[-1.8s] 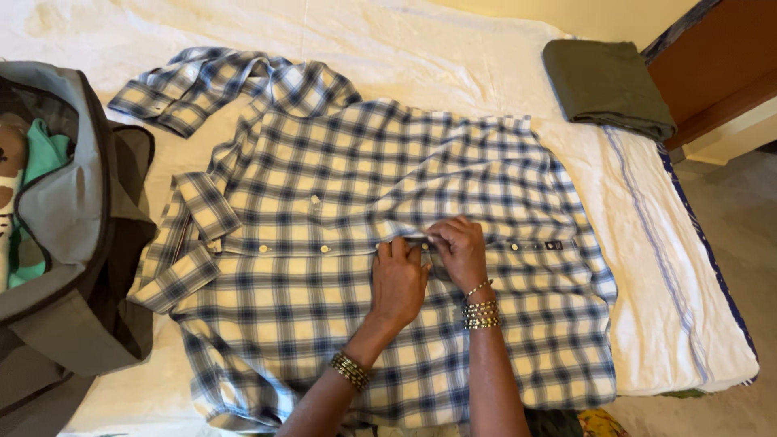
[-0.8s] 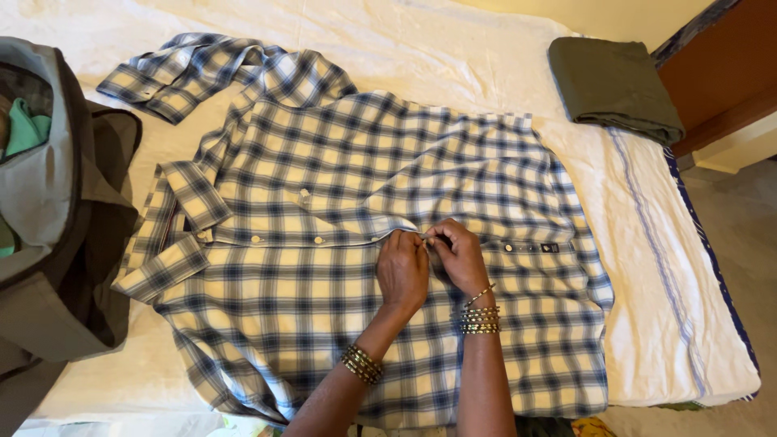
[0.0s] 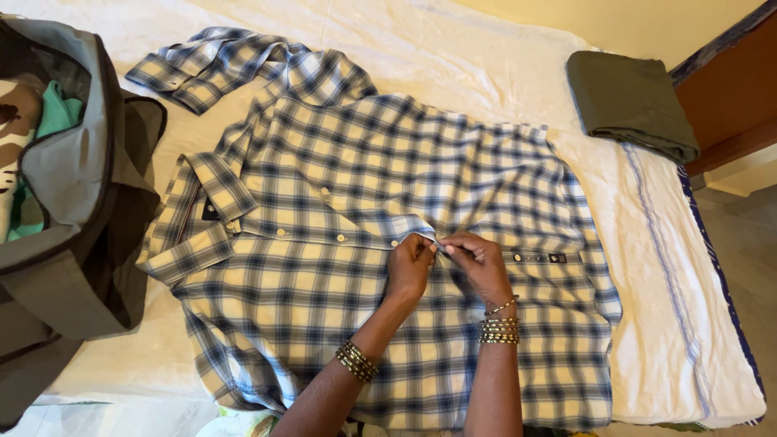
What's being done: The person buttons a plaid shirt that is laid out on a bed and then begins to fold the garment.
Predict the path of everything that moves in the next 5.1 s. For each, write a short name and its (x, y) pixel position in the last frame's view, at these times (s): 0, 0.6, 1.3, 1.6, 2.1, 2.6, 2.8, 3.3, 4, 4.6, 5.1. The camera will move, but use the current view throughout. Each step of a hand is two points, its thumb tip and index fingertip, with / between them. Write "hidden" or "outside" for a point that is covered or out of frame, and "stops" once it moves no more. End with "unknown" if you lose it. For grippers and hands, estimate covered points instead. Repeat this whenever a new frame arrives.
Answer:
left hand: (432, 245)/(431, 251) (428, 250)/(426, 256) (434, 245)/(432, 257) (434, 244)/(432, 257) (438, 247)/(429, 263) (346, 208)/(322, 198) (254, 225)/(211, 198) (228, 222)/(194, 195) (379, 261)/(379, 247) (413, 281)/(410, 239) (471, 242)/(477, 239)
right hand: (445, 248)/(440, 240) (441, 250)/(439, 242) (439, 250)/(439, 242) (443, 250)/(441, 242) (442, 241)/(438, 239) (520, 240)/(534, 231) (554, 262)/(590, 264) (578, 282)/(606, 291) (546, 250)/(556, 232) (580, 238)/(585, 228) (568, 225)/(573, 217)

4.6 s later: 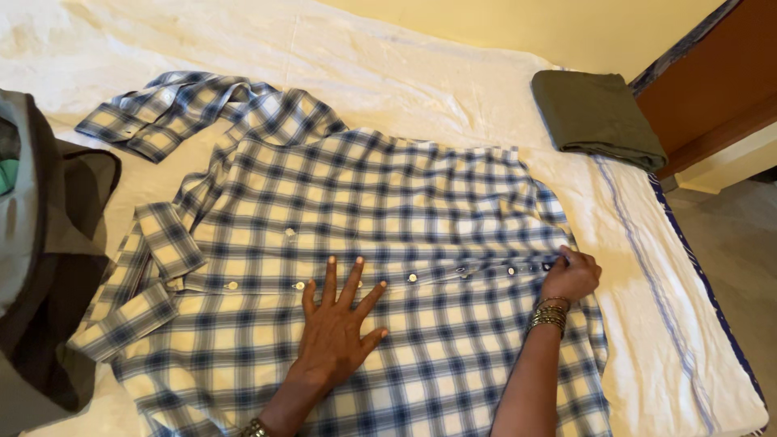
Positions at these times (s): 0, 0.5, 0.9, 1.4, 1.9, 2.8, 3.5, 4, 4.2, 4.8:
left hand: (387, 331)/(382, 284) (448, 280)/(454, 275) (449, 275)/(453, 265) (447, 276)/(446, 271) (455, 268)/(450, 268) (455, 266)/(451, 270) (459, 269)/(458, 273) (454, 278)/(458, 275) (457, 278)/(461, 273) (460, 281)/(462, 280)
right hand: (561, 260)/(565, 249) (545, 252)/(550, 243) (463, 289)/(463, 284) (463, 285)/(466, 274) (465, 282)/(473, 277) (462, 284)/(468, 274) (467, 277)/(475, 273) (465, 277)/(474, 276) (462, 279)/(471, 276) (460, 278)/(467, 275)

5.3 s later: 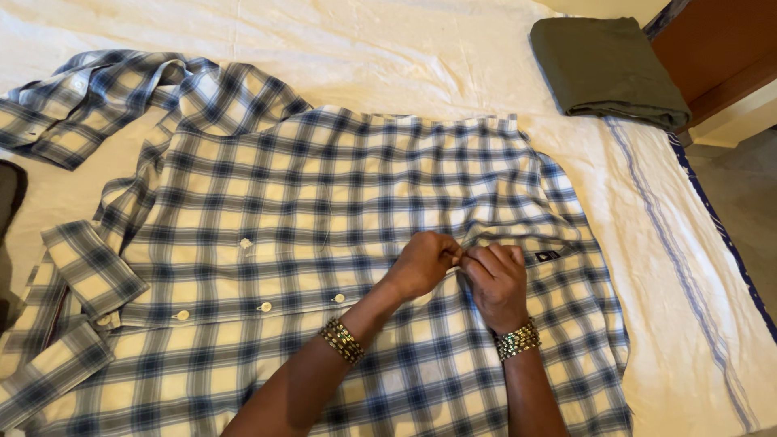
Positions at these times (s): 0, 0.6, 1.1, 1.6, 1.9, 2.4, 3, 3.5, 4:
blue and white plaid shirt: (344, 285) (343, 287) (345, 289) (346, 288) (346, 288) (345, 285) (356, 286) (338, 283) (330, 270)
left hand: (459, 256)/(454, 259) (462, 265)/(456, 271) (465, 265)/(456, 269) (462, 275)/(454, 274) (461, 276)/(457, 273) (463, 280)/(464, 272) (327, 209)/(329, 197) (78, 227)/(75, 221) (225, 326)/(186, 288)
right hand: (462, 259)/(464, 264) (463, 275)/(467, 273) (468, 272)/(472, 261) (469, 265)/(469, 266) (469, 274)/(473, 269) (465, 280)/(471, 279) (454, 269)/(465, 254) (466, 276)/(482, 240) (600, 332)/(614, 337)

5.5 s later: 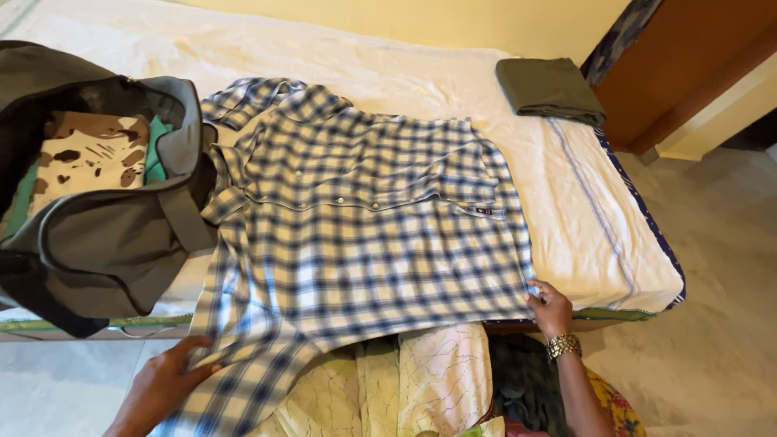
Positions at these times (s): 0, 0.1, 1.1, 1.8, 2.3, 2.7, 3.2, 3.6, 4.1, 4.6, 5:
left hand: (214, 364)/(205, 342) (210, 363)/(202, 340) (413, 256)/(406, 227) (411, 255)/(407, 223) (411, 257)/(408, 225) (412, 258)/(409, 227) (413, 257)/(407, 227) (413, 256)/(408, 227) (414, 256)/(410, 226) (276, 199)/(267, 180) (271, 203)/(253, 178)
right hand: (525, 295)/(528, 282) (524, 296)/(527, 284) (511, 203)/(515, 204) (513, 209)/(516, 204) (508, 210)/(515, 212) (511, 210)/(517, 214) (508, 196)/(514, 196) (526, 189)/(533, 187) (503, 197)/(513, 193) (435, 203)/(440, 183) (467, 196)/(484, 184)

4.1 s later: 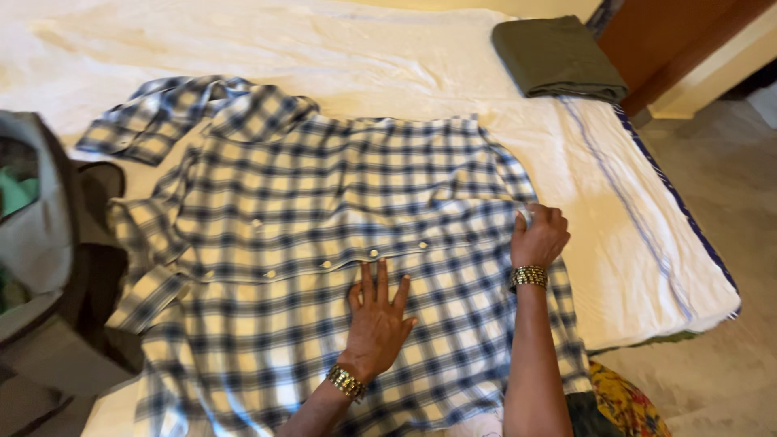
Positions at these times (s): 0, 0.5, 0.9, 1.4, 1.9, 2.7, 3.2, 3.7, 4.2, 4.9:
blue and white plaid shirt: (344, 259) (339, 257) (343, 256) (338, 260) (337, 257) (333, 264) (323, 263) (328, 262) stops
left hand: (418, 319)/(408, 276) (218, 268)/(200, 240) (214, 266)/(181, 235) (205, 272)/(180, 243) (465, 243)/(473, 234) (458, 239)/(456, 234) (451, 238)/(444, 237) (459, 243)/(449, 239) stops
right hand: (519, 214)/(531, 209) (433, 228)/(437, 200) (471, 213)/(489, 192) (539, 211)/(564, 209) (483, 254)/(482, 249) (462, 250)/(467, 243) (453, 242)/(458, 236) (455, 240)/(461, 242) stops

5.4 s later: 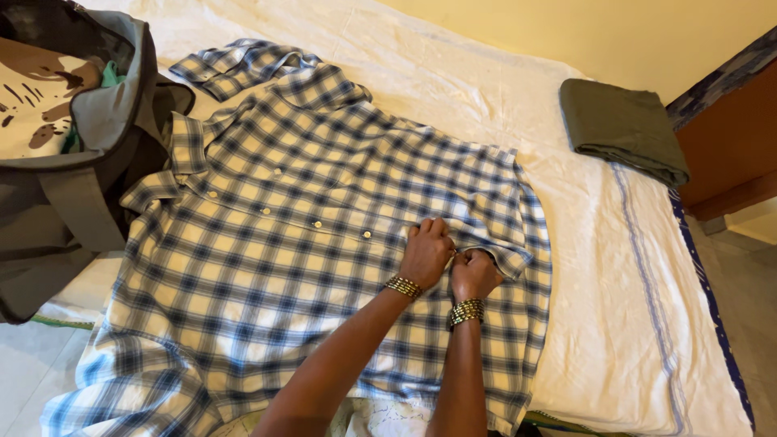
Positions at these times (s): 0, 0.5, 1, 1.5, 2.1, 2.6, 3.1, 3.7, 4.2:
left hand: (450, 250)/(445, 251) (454, 248)/(446, 249) (447, 248)/(446, 248) (453, 254)/(451, 249) (453, 248)/(453, 245) (455, 251)/(453, 246) (461, 249)/(455, 246) (448, 251)/(453, 256) (471, 264)/(460, 245)
right hand: (460, 254)/(460, 261) (461, 256)/(463, 260) (461, 257)/(466, 260) (470, 256)/(468, 257) (471, 249)/(467, 257) (466, 255)/(463, 257) (465, 255)/(463, 262) (511, 260)/(511, 263) (518, 274)/(530, 275)

